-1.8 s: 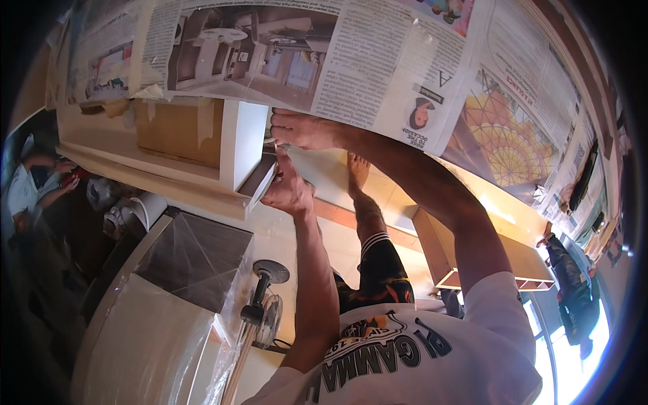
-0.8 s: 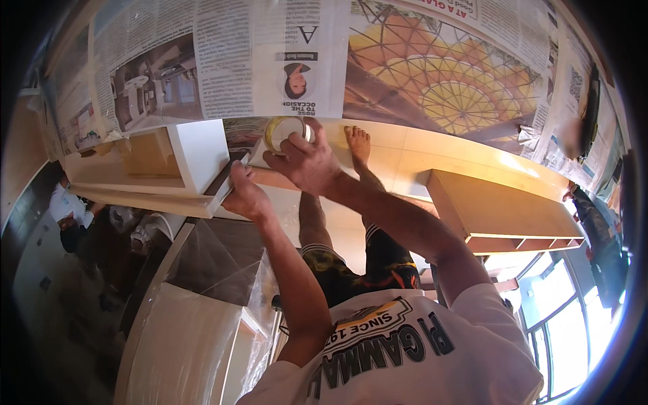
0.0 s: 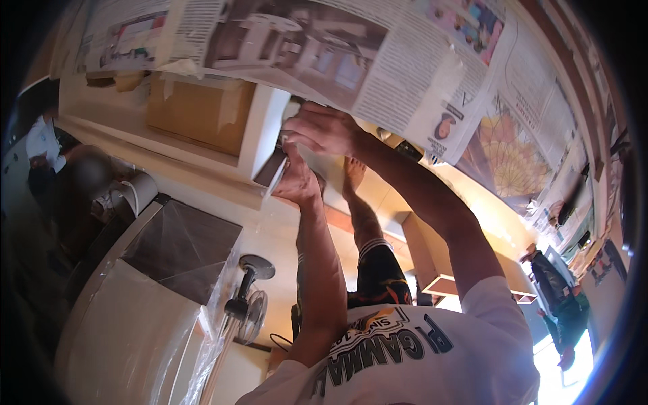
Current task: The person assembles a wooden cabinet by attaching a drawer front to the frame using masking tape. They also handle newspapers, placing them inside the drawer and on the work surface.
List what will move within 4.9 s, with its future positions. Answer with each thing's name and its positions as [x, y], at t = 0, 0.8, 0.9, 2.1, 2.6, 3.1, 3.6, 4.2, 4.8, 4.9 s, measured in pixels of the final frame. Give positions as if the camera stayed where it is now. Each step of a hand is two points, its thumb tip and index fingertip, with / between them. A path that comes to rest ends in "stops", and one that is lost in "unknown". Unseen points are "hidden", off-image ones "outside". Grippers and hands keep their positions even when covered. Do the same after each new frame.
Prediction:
roll of masking tape: hidden hidden hidden hidden hidden [340, 136] [345, 228] [380, 206] [292, 169] [283, 172]
left hand: [286, 141]/[268, 144] [287, 144]/[271, 154] [288, 144]/[272, 154] [285, 140]/[274, 152] [296, 140]/[280, 158] [317, 162]/[293, 172] [350, 233]/[339, 207] [369, 185]/[361, 179] [274, 129]/[268, 127] [265, 130]/[259, 126]

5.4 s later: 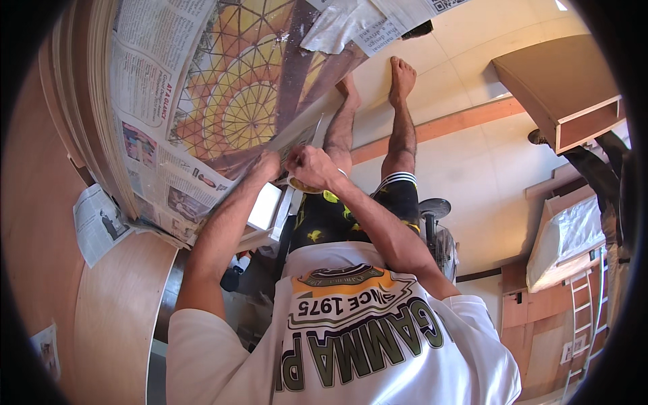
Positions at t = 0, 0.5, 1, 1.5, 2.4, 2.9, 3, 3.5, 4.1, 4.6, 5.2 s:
roll of masking tape: [304, 181] [308, 185] [319, 175] [318, 204] [268, 186] [281, 183] [293, 192] [366, 216] [368, 243] [373, 239] [393, 236]
left hand: [277, 174]/[274, 168] [283, 177]/[285, 164] [280, 199]/[286, 170] [291, 181]/[297, 168] [267, 161]/[274, 123] [275, 165]/[286, 132] [276, 166]/[291, 130] [281, 144]/[277, 127] [293, 146]/[284, 140] [320, 167]/[323, 143] [304, 173]/[301, 169]
right hand: [290, 165]/[291, 161] [300, 168]/[301, 165] [308, 170]/[306, 162] [307, 194]/[305, 189] [264, 168]/[262, 176] [284, 175]/[280, 172] [297, 180]/[292, 176] [372, 212]/[373, 207] [377, 236]/[377, 232] [381, 233]/[383, 229] [401, 227]/[401, 222]

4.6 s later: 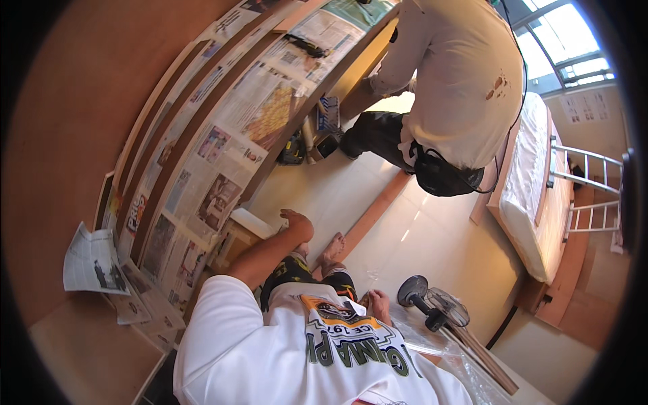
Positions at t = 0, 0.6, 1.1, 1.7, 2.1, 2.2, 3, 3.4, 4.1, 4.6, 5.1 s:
roll of masking tape: [367, 302] [377, 272] [383, 270] [412, 272] [411, 257] [411, 252] [406, 216] [402, 233] [395, 238] hidden hidden
white drawer with newspaper-covered front: [235, 243] [235, 243] [227, 246] [222, 271] [219, 285] [218, 285] [218, 287] [209, 270] [210, 264] [210, 263] [210, 245]
left hand: [299, 234]/[296, 220] [289, 230]/[286, 229] [273, 223]/[270, 219] [267, 216]/[262, 209] [291, 221]/[286, 219] [293, 226]/[288, 223] [225, 304]/[214, 310] [208, 292]/[205, 297] [191, 284]/[190, 281] [202, 285]/[197, 284] [198, 282]/[194, 284]
right hand: [370, 290]/[371, 290] [377, 257]/[376, 258] [385, 257]/[383, 258] [414, 263]/[412, 264] [421, 251]/[419, 252] [423, 243]/[419, 246] [398, 207]/[397, 208] [397, 223]/[398, 228] [391, 227]/[390, 227] [391, 226]/[390, 230] [386, 225]/[384, 227]

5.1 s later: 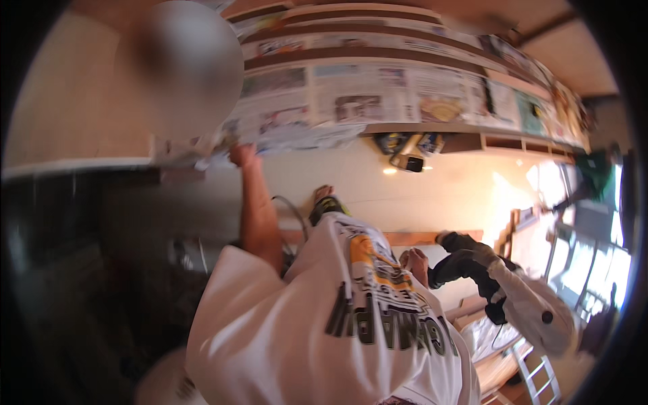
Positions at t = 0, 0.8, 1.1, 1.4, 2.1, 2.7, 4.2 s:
roll of masking tape: hidden hidden hidden hidden [509, 184] [527, 121] [528, 107]
white drawer with brown wooden front: [430, 129] [430, 129] [430, 129] [430, 129] [430, 129] [431, 130] [448, 164]
left hand: [245, 142]/[239, 141] [336, 154]/[327, 161] [385, 145]/[373, 141] [444, 153]/[437, 147] [481, 161]/[474, 162] [429, 135]/[427, 135] [411, 192]/[413, 189]
right hand: [411, 249]/[407, 250] [450, 241]/[462, 242] [525, 232]/[525, 232] [532, 212]/[536, 214] [509, 178]/[506, 172] [526, 120]/[531, 104] [498, 190]/[496, 178]

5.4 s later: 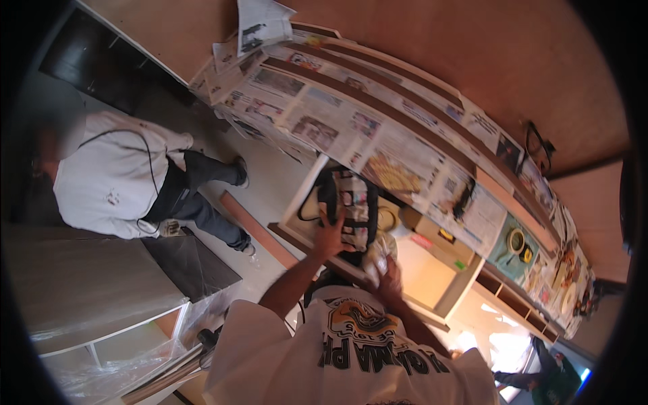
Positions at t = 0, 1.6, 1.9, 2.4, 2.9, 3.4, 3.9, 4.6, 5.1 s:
folded newspaper sheet: [263, 24] [250, 15] [239, 47] [224, 200] [191, 181] [210, 193] [266, 261] [297, 292] [300, 281]
left hand: [352, 250]/[343, 207] [222, 43]/[225, 37] [197, 72]/[203, 63] [188, 210]/[202, 163] [161, 179]/[187, 160] [178, 204]/[206, 207] [224, 287]/[255, 275] [270, 333]/[307, 327] [275, 323]/[307, 319]
right hand: [370, 278]/[376, 257] [284, 126]/[304, 102] [260, 107]/[290, 78] [186, 178]/[193, 169] [160, 178]/[180, 169] [166, 191]/[179, 204] [193, 266]/[215, 287] [265, 331]/[279, 342] [274, 325]/[279, 323]

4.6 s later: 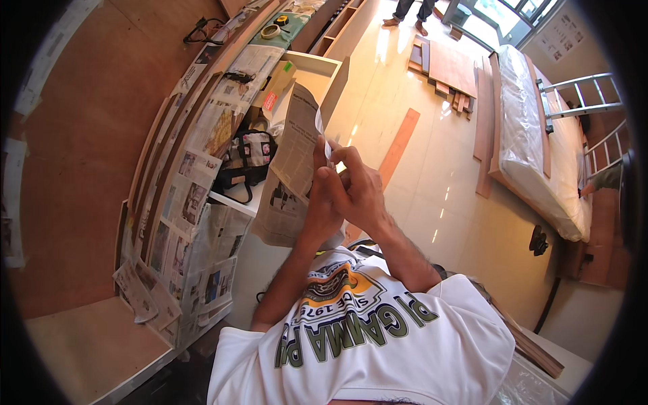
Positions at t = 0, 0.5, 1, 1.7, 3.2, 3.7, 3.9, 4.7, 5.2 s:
folded newspaper sheet: [296, 167] [283, 168] [299, 191] [222, 173] [207, 169] [208, 166] [201, 166] [203, 192] [201, 192]
left hand: [353, 188]/[324, 146] [334, 182]/[311, 146] [261, 173]/[272, 177] [94, 218]/[96, 214] [155, 205]/[149, 210] [178, 214]/[174, 223] [177, 211]/[176, 218] [174, 215]/[175, 218] [179, 225]/[179, 224]
right hand: [324, 173]/[336, 159] [319, 169]/[318, 167] [349, 154]/[345, 159] [344, 32]/[345, 36] [239, 117]/[241, 113] [247, 100]/[247, 104] [220, 112]/[224, 113] [237, 173]/[243, 157] [220, 156]/[225, 152]

